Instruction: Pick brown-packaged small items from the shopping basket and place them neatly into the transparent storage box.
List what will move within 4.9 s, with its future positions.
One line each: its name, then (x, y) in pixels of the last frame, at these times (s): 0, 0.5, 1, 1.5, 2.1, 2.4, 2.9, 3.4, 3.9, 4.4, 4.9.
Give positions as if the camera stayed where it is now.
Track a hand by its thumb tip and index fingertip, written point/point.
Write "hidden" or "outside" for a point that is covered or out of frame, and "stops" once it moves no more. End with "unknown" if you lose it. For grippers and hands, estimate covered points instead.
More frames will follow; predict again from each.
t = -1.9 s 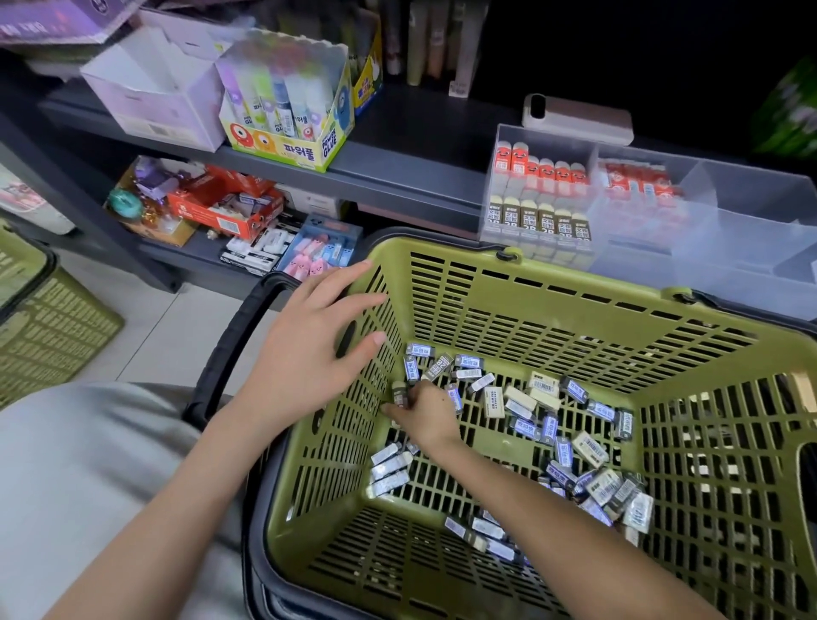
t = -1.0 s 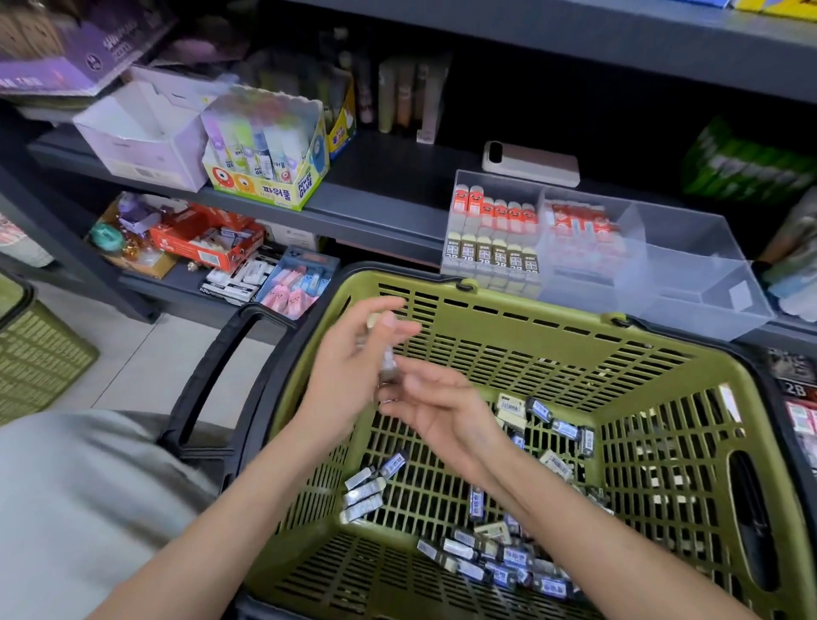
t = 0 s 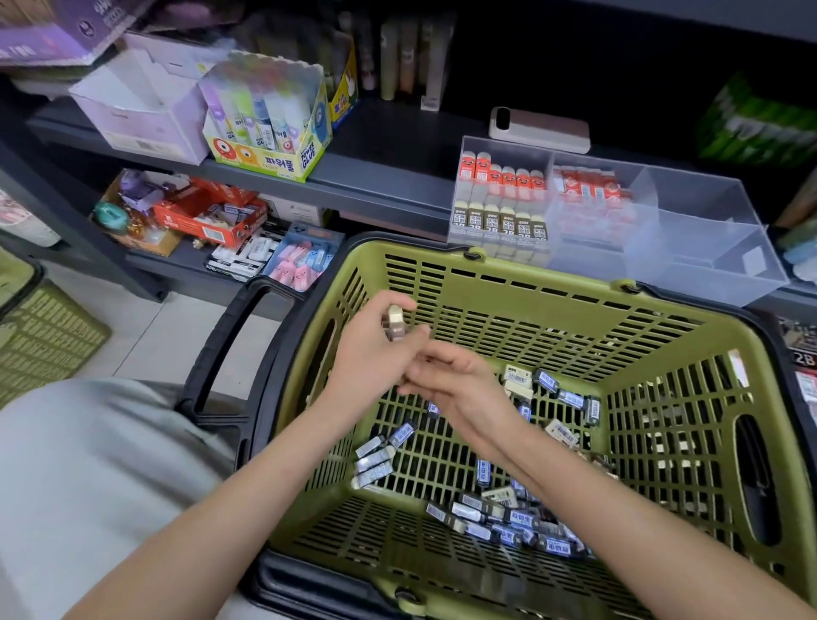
bunch of brown 2B erasers: (396, 325) (377, 334) (385, 351) (421, 364) (430, 373) (433, 374) (431, 371) (427, 374) (481, 297) (422, 210) (402, 208)
brown 2B eraser: hidden hidden hidden hidden hidden hidden hidden (459, 426) (547, 245) (529, 182) (472, 192)
left hand: (428, 327)/(421, 305) (411, 307)/(405, 290) (413, 301)/(419, 318) (455, 337)/(441, 334) (467, 356)/(467, 346) (468, 356)/(469, 345) (465, 349)/(464, 339) (472, 354)/(454, 349) (526, 259)/(509, 260) (439, 181)/(441, 178) (414, 171)/(410, 180)
right hand: (409, 370)/(394, 347) (384, 476)/(375, 440) (441, 383)/(458, 379) (454, 392)/(460, 380) (463, 502)/(464, 478) (474, 524)/(483, 492) (439, 487)/(437, 481) (440, 439)/(440, 435) (518, 247)/(507, 262) (521, 199)/(516, 183) (463, 197)/(473, 179)

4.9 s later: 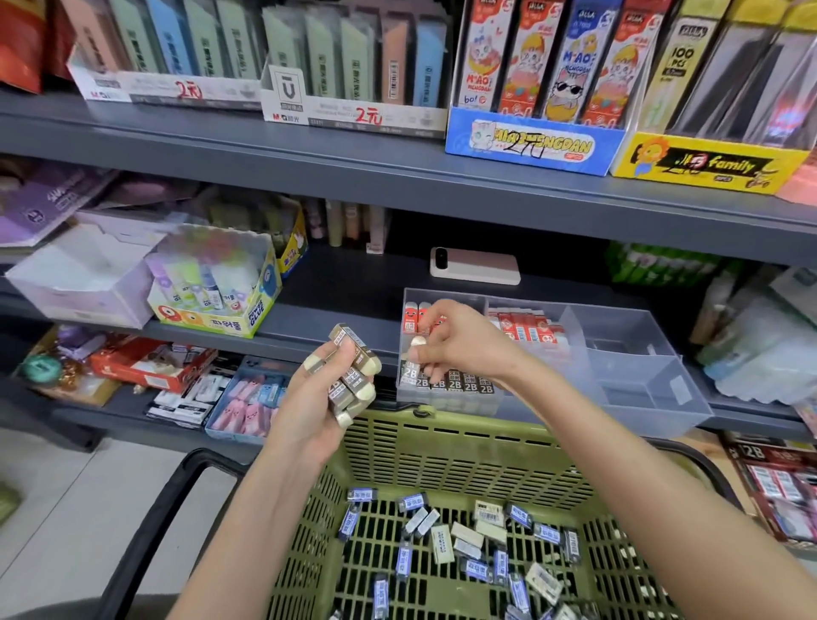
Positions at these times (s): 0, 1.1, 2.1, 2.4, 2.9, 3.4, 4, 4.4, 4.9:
bunch of brown 2B erasers: (347, 377) (357, 393) (355, 389) (366, 398) (370, 397) (369, 403) (368, 400) (376, 394) (388, 408)
brown 2B eraser: hidden (439, 358) (424, 366) stops
brown 2B eraser: hidden hidden (374, 379) (464, 342) (440, 369) stops
brown 2B eraser: hidden hidden hidden hidden hidden (374, 395) (457, 368) stops
left hand: (356, 344)/(354, 347) (362, 345)/(371, 351) (347, 335)/(369, 355) (363, 345)/(385, 364) (359, 340)/(384, 362) (348, 340)/(389, 371) (347, 339)/(382, 368) (376, 369)/(382, 358) (396, 368)/(404, 328)
right hand: (407, 354)/(415, 335) (436, 344)/(437, 331) (376, 393)/(387, 394) (476, 323)/(473, 318) (448, 355)/(445, 366) (369, 412)/(370, 390) (455, 373)/(477, 386) (432, 357)/(441, 391) (394, 412)/(382, 362)

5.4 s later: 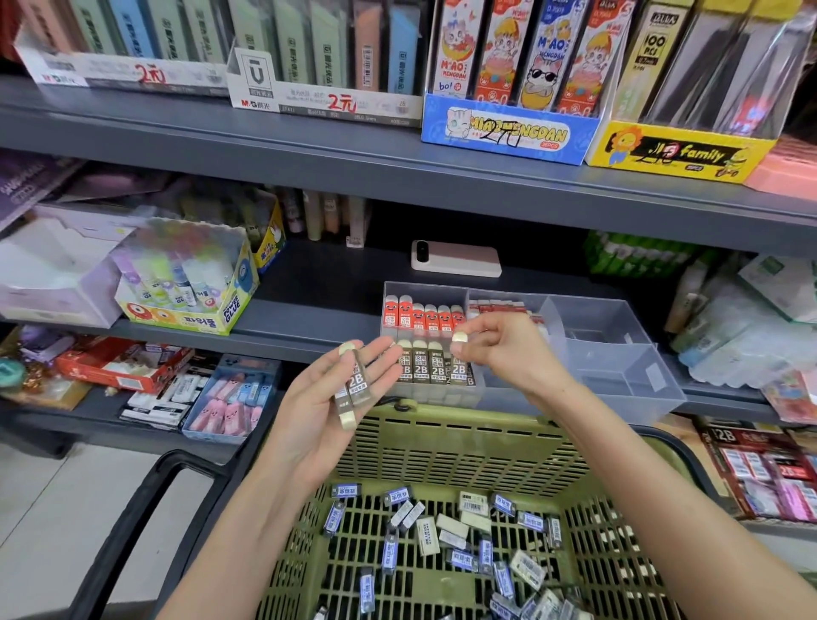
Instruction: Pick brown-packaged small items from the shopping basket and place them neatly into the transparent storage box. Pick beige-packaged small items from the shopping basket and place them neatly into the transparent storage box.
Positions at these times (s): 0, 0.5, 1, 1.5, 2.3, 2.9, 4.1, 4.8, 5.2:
bunch of brown 2B erasers: (351, 386) (355, 379) (401, 397) (376, 375) (430, 334) (388, 358) stops
brown 2B eraser: hidden hidden (417, 354) (467, 345) hidden hidden (468, 364) stops
brown 2B eraser: hidden hidden hidden hidden hidden hidden hidden (472, 563) (424, 535)
left hand: (359, 357)/(373, 343) (354, 352)/(371, 338) (408, 343)/(430, 316) (373, 332)/(390, 324) (371, 335)/(387, 323) (383, 377)/(375, 349) outside (480, 578)/(479, 576) (430, 543)/(435, 540)
right hand: (445, 347)/(454, 340) (444, 344)/(442, 321) (404, 377)/(408, 332) (458, 350)/(455, 325) (412, 337)/(413, 341) (383, 334)/(390, 340) outside/(535, 579) (480, 547)/(473, 557) outside

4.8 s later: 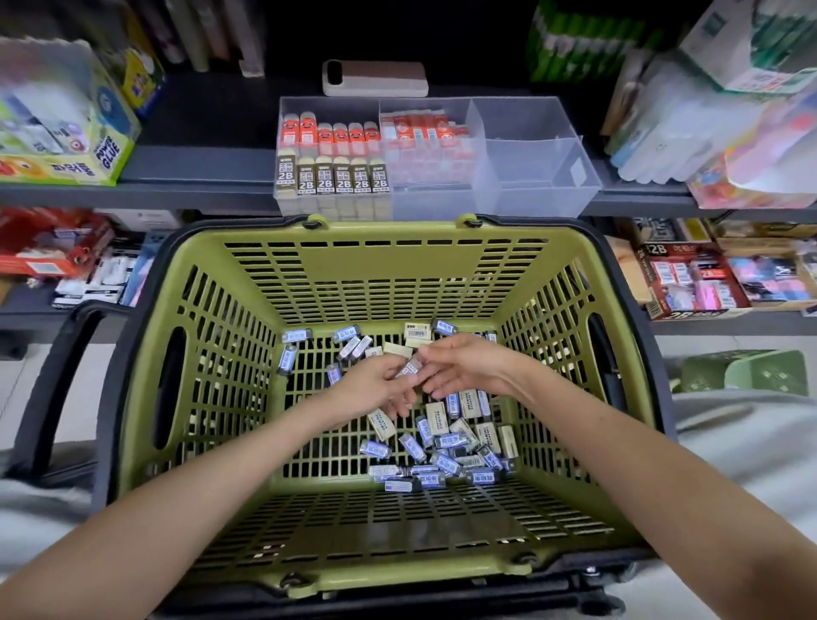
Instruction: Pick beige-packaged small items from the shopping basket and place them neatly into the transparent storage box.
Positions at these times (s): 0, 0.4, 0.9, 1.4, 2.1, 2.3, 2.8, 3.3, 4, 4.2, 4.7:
brown 2B eraser: (410, 369) (361, 351) (286, 314) (303, 334) hidden hidden hidden hidden hidden hidden hidden
beige eraser: hidden hidden (413, 350) (395, 340) (453, 349) (452, 356) (436, 348) (420, 339) (550, 110) (507, 140) (487, 135)
bunch of beige erasers: hidden hidden hidden hidden (334, 350) (333, 356) (371, 367) (375, 367) (405, 196) (410, 158) (352, 145)
left hand: (416, 378)/(418, 379) (367, 357)/(372, 354) (310, 285)/(307, 291) (330, 310)/(322, 315) (365, 344)/(360, 341) (359, 363)/(352, 356) (389, 389)/(373, 365) (396, 390)/(374, 363) (430, 208)/(413, 186) (436, 165)/(416, 149) (371, 153)/(360, 133)
right hand: (416, 356)/(410, 366) (425, 455)/(421, 417) (426, 361)/(423, 341) (385, 347)/(387, 350) (445, 349)/(455, 334) (445, 361)/(457, 356) (434, 343)/(421, 334) (419, 341)/(428, 338) (555, 98)/(560, 85) (512, 125)/(514, 119) (478, 124)/(472, 119)

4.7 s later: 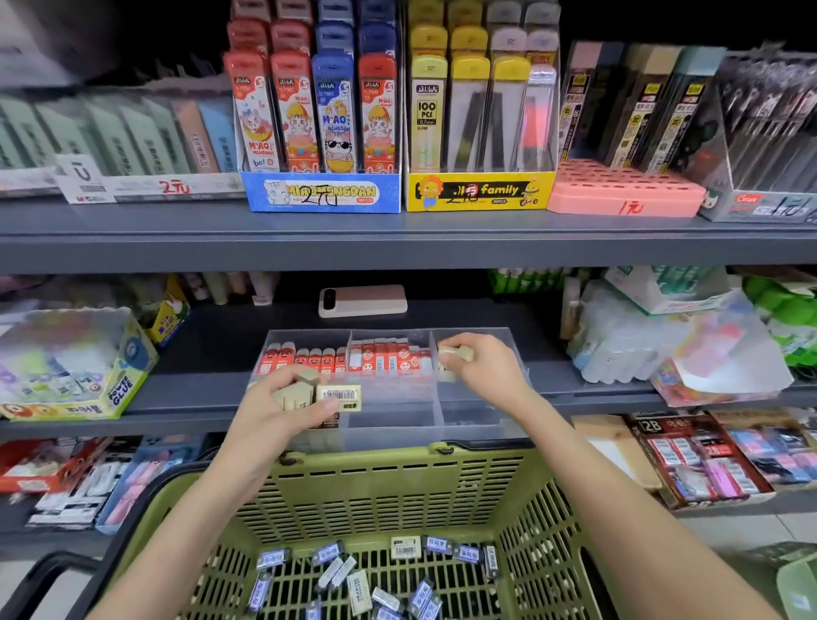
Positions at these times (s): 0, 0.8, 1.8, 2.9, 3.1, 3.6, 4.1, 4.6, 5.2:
brown 2B eraser: hidden hidden hidden hidden hidden hidden (370, 383) (378, 373) (401, 378)
beige eraser: (453, 355) (474, 341) (442, 364) stops
bunch of beige erasers: (324, 398) (363, 358) (388, 357) (368, 377) (370, 376) (381, 383) (356, 394) (346, 387) (364, 386)
beige eraser: hidden hidden hidden hidden hidden (386, 379) (472, 326) (446, 348) hidden
left hand: (340, 406)/(333, 384) (376, 364)/(367, 350) (403, 361)/(392, 348) (379, 334)/(403, 345) (384, 334)/(404, 345) (374, 325)/(422, 364) (381, 375)/(390, 374) (381, 369)/(384, 368) (402, 377)/(403, 376)
right hand: (443, 349)/(439, 341) (452, 336)/(461, 342) (436, 327)/(431, 345) (369, 372)/(376, 349) (357, 387)/(367, 358) (367, 409)/(376, 367) (475, 333)/(480, 317) (450, 345)/(445, 337) (394, 388)/(390, 360)

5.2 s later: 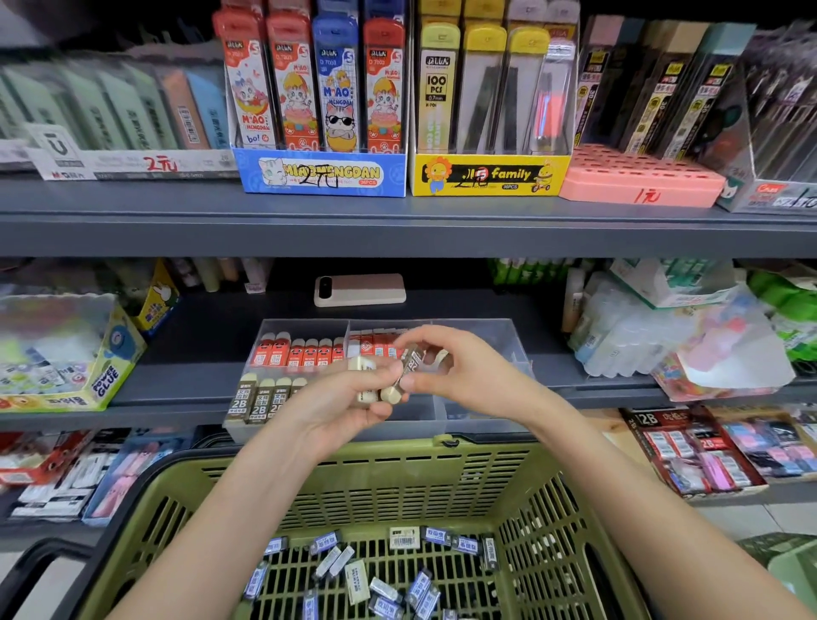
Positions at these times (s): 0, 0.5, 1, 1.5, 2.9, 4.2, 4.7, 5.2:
brown 2B eraser: (403, 372) (347, 373) (267, 397) (257, 396) stops
bunch of beige erasers: (365, 380) (229, 380) (219, 396) (216, 393) (462, 373) stops
beige eraser with barcode: (357, 580) (357, 580) (357, 580) (357, 580) (357, 580) (362, 574) outside outside
left hand: (405, 371)/(406, 370) (273, 359)/(274, 380) (213, 381)/(230, 373) (215, 371)/(220, 364) (399, 417)/(393, 397) (366, 586)/(364, 554) outside (384, 610)/outside
right hand: (397, 382)/(391, 353) (336, 370)/(338, 364) (280, 381)/(288, 394) (252, 368)/(269, 397) (467, 356)/(456, 359) outside/(455, 606) outside outside

